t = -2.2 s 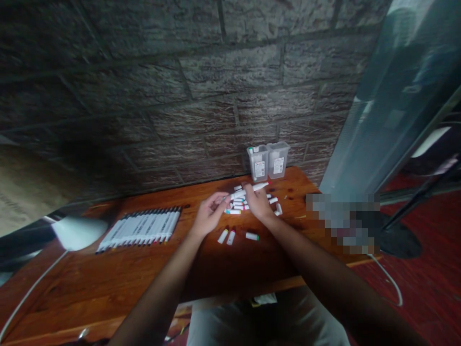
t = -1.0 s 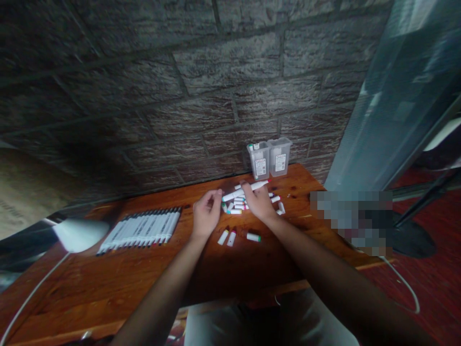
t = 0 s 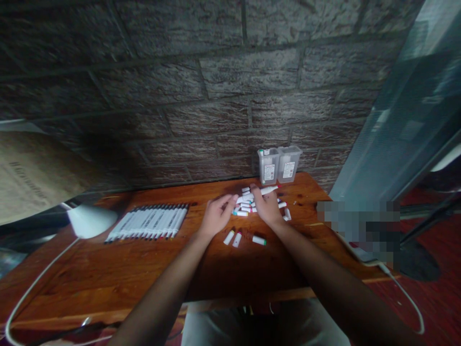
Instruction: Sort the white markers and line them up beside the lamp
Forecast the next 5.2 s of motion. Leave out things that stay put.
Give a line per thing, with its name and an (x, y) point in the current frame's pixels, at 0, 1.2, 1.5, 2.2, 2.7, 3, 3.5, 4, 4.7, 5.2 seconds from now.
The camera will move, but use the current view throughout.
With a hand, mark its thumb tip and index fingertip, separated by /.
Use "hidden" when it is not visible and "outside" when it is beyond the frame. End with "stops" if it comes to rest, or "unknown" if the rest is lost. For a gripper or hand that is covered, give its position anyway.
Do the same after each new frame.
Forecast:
white marker with red tip: (256, 195) (256, 194) (256, 194) (256, 195) (255, 195) (255, 194) (254, 195) (248, 202) stops
left hand: (236, 199)/(238, 205) (236, 199)/(235, 208) (236, 199)/(236, 210) (238, 200)/(236, 212) (240, 204)/(237, 215) stops
right hand: (252, 186)/(254, 199) (251, 185)/(253, 199) (251, 185)/(254, 200) (250, 184)/(252, 200) (249, 186)/(255, 203) (248, 186)/(254, 203) (248, 187)/(253, 204) (242, 192)/(250, 208) stops

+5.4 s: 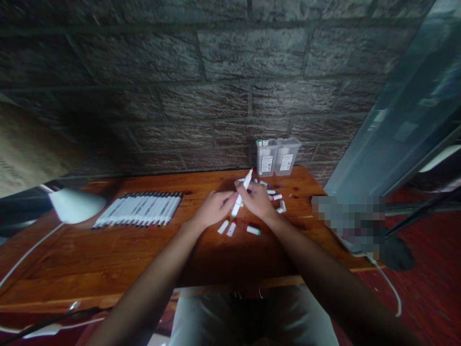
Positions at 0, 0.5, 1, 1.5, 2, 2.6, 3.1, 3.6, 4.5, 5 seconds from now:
white marker with red tip: (242, 193) (239, 197) (239, 197) (239, 194) (248, 182) (251, 184) stops
left hand: (237, 197)/(232, 209) (235, 207)/(233, 214) (233, 200)/(238, 204) (231, 193)/(235, 197) (235, 192)/(237, 193) (235, 192)/(235, 195) (236, 195)/(237, 193) stops
right hand: (237, 183)/(243, 200) (232, 188)/(242, 203) (232, 187)/(242, 202) (234, 185)/(243, 201) (244, 174)/(248, 192) stops

